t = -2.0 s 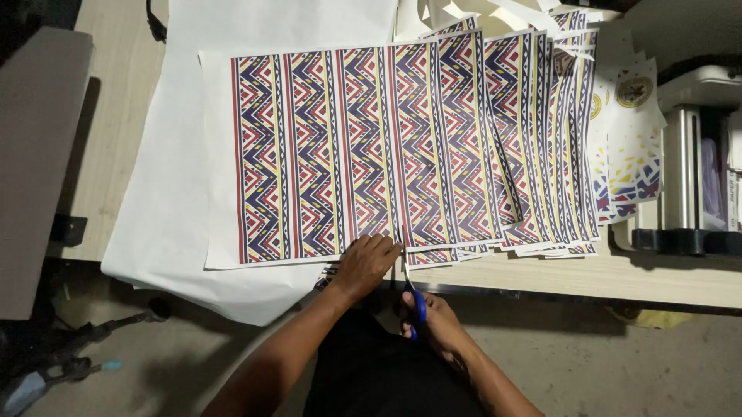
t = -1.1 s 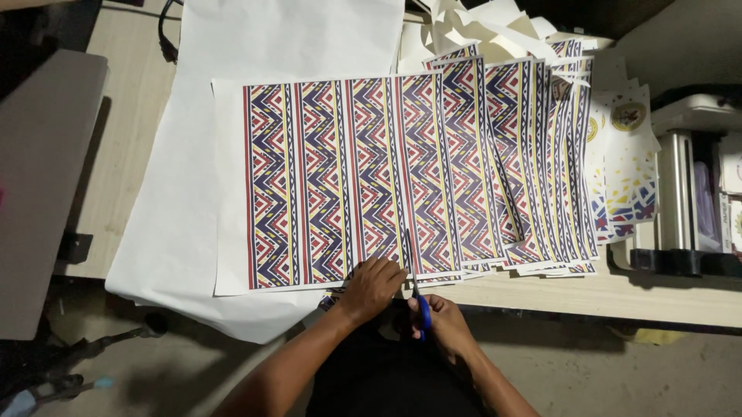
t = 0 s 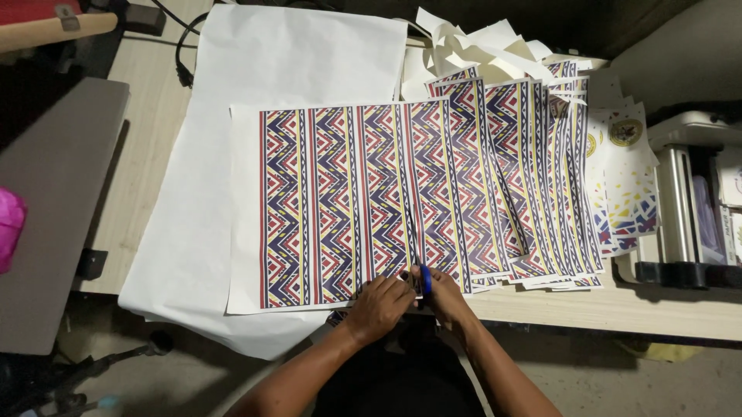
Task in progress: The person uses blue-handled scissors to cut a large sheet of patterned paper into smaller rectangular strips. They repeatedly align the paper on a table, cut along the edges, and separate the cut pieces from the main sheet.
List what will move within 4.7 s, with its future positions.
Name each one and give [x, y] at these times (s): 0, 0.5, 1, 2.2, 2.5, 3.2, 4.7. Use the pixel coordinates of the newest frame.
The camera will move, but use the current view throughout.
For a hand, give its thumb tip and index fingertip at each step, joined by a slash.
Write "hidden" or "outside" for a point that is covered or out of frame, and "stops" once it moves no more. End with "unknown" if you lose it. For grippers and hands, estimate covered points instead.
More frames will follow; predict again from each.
blue-handled scissors: [422, 265] [420, 244] [424, 226] [428, 194] [425, 195] [422, 202] [429, 160]
large patterned paper sheet: [345, 206] [347, 209] [353, 210] [360, 216] [357, 218] [355, 208] [348, 192]
left hand: [411, 300]/[410, 296] [410, 303]/[414, 295] [415, 310]/[417, 301] [422, 333]/[421, 318] [420, 331]/[424, 323] [408, 117]/[403, 102] [416, 116]/[397, 116]
right hand: [413, 268]/[410, 279] [411, 250]/[410, 261] [414, 234]/[413, 245] [419, 199]/[418, 214] [415, 203]/[413, 214] [414, 208]/[418, 217] [419, 166]/[422, 170]

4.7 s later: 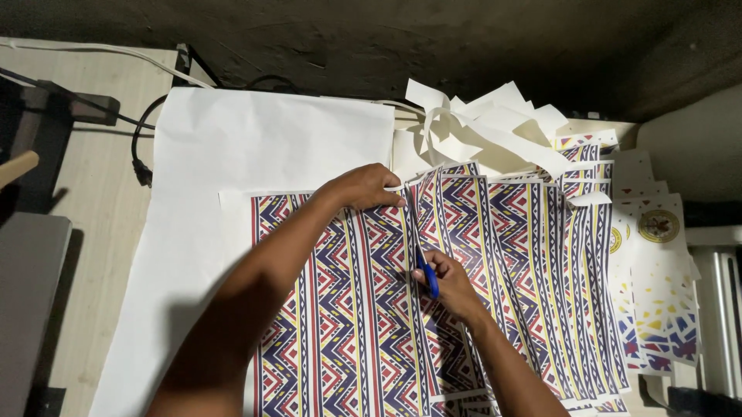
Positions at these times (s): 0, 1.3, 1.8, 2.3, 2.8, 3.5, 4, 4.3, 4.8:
blue-handled scissors: [423, 261] outside outside outside outside outside outside [389, 405] [391, 373]
large patterned paper sheet: [330, 303] [325, 293] [317, 313] [326, 308] [328, 316] [324, 327] [322, 334] [321, 338] [326, 348]
left hand: [404, 206]/[383, 206] [357, 413]/[371, 401] outside/[371, 411] outside/[382, 413] outside outside outside outside outside
right hand: [412, 271]/[416, 270] outside outside outside outside outside outside outside/[379, 413] [378, 385]/[383, 390]

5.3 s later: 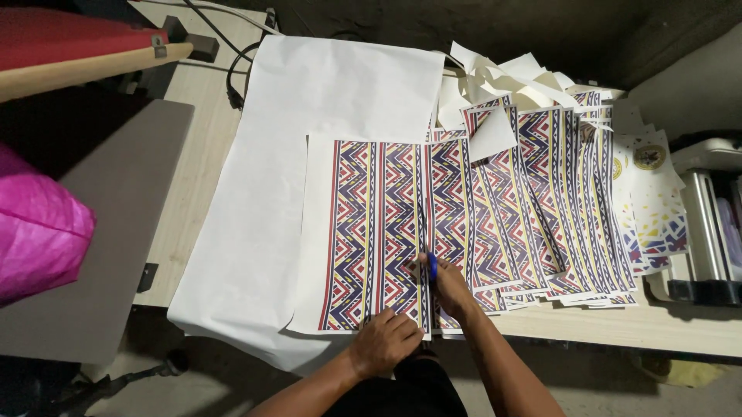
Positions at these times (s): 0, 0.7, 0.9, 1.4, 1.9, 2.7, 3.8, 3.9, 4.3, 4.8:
blue-handled scissors: [429, 251] [429, 237] [433, 245] [436, 250] [437, 230] [440, 219] [494, 247] [513, 251] [577, 258] [569, 176]
large patterned paper sheet: [386, 235] [391, 239] [391, 245] [388, 244] [392, 237] [399, 229] [470, 246] [493, 250] [623, 247] [508, 203]
patterned paper strip: hidden hidden hidden hidden hidden hidden [532, 222] [554, 225] [699, 201] [581, 166]
left hand: [415, 346]/[419, 333] [425, 352]/[425, 340] [412, 249]/[409, 232] [414, 160]/[405, 158] [417, 155]/[407, 157] [419, 155]/[403, 155] [495, 186]/[540, 179] [515, 189]/[559, 182] [653, 194]/[733, 178] [560, 108]/[590, 105]
right hand: [421, 255]/[419, 268] [421, 245]/[423, 252] [424, 250]/[424, 257] [425, 256]/[428, 261] [427, 234]/[430, 240] [430, 223]/[435, 226] [488, 274]/[490, 259] [506, 278]/[507, 264] [568, 299]/[571, 276] [558, 183]/[556, 188]

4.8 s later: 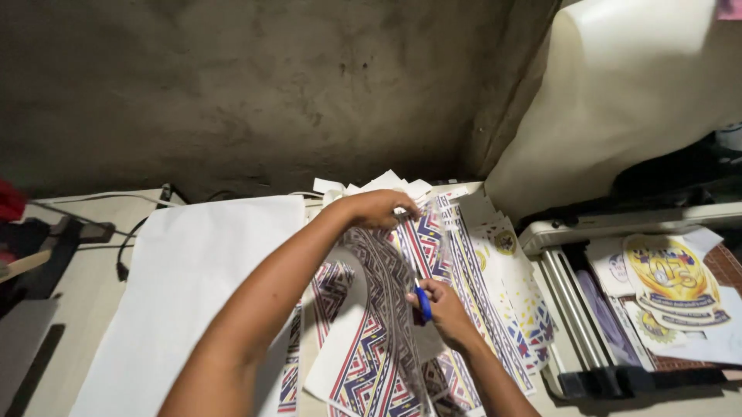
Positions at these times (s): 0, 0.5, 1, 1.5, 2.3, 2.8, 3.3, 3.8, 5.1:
blue-handled scissors: [420, 285] [432, 300] [488, 284] [498, 225] [617, 264] [456, 234] [436, 268] [403, 270] outside
large patterned paper sheet: [371, 324] [363, 316] [356, 347] [362, 297] [342, 283] [354, 298] [371, 289] [361, 303] [238, 317]
patterned paper strip: [429, 272] [425, 276] [432, 344] [467, 275] [554, 307] [465, 319] stops
left hand: [395, 224]/[420, 216] [390, 233]/[418, 218] [390, 319]/[450, 314] [360, 228]/[409, 187] [329, 231]/[371, 194] [362, 213]/[395, 178] [339, 260]/[335, 259] [309, 389]/[335, 378] [268, 399]/[266, 388]
right hand: [408, 296]/[414, 298] [423, 317]/[425, 305] [476, 313]/[464, 269] [480, 233]/[487, 231] [567, 299]/[576, 275] [433, 238]/[446, 230] [415, 277]/[430, 277] [380, 284]/[389, 280] outside

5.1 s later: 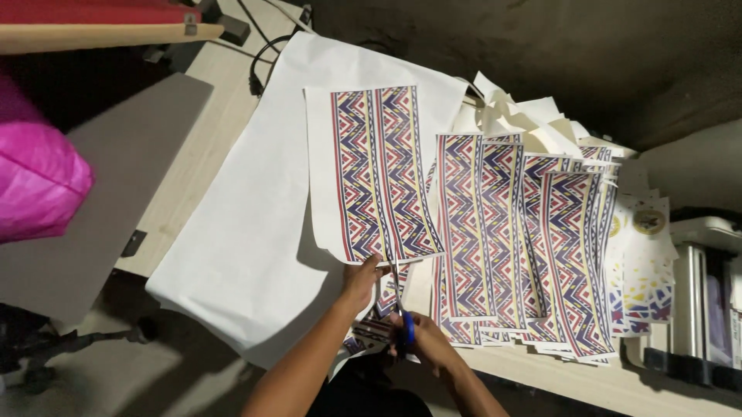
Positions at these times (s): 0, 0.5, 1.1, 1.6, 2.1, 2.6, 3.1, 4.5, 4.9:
blue-handled scissors: [402, 310] [398, 310] [390, 308] [385, 310] [388, 290] [392, 273] [398, 257] [408, 225] [417, 208]
large patterned paper sheet: [371, 176] [368, 182] [371, 198] [367, 203] [373, 209] [376, 215] [381, 224] [390, 230] [394, 236]
left hand: [378, 257]/[374, 247] [373, 261]/[371, 252] [365, 273]/[367, 275] [363, 282]/[364, 285] [364, 290]/[365, 290] [368, 294]/[368, 290] [370, 305]/[370, 301] [373, 313]/[373, 310] [375, 320]/[375, 316]
right hand: [392, 315]/[391, 326] [385, 313]/[387, 321] [379, 312]/[380, 323] [373, 313]/[380, 324] [376, 294]/[374, 306] [381, 272]/[379, 288] [390, 260]/[387, 277] [398, 227]/[391, 238] [406, 210]/[401, 228]

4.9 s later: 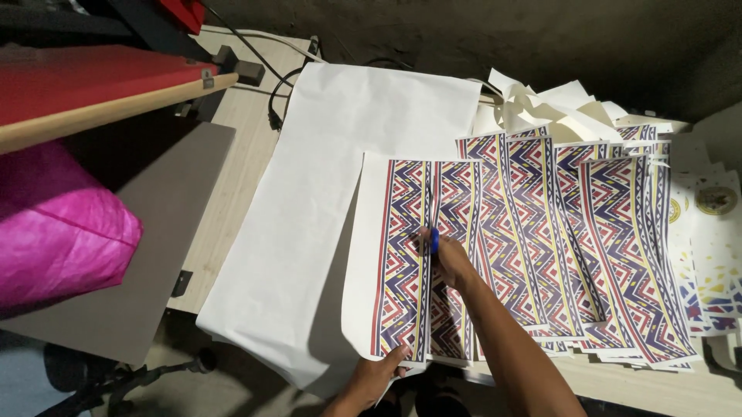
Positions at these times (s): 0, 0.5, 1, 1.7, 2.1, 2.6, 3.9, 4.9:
blue-handled scissors: [434, 226] [441, 216] [443, 205] [491, 243] [487, 202] [474, 144] [492, 365] [418, 382]
large patterned paper sheet: [414, 257] [417, 260] [412, 256] [377, 224] [385, 234] [375, 242] [409, 225] [410, 233]
left hand: [404, 347]/[406, 342] [410, 351]/[407, 344] [406, 348]/[395, 334] [402, 305]/[403, 309] [399, 316]/[399, 318] [367, 320]/[370, 323] [394, 311]/[395, 310] [403, 325]/[403, 318]
right hand: [423, 230]/[420, 247] [430, 218]/[427, 231] [427, 211]/[426, 222] [483, 264]/[489, 261] [481, 222]/[494, 216] [476, 165]/[487, 146] [480, 367]/[480, 366] [406, 384]/[409, 397]

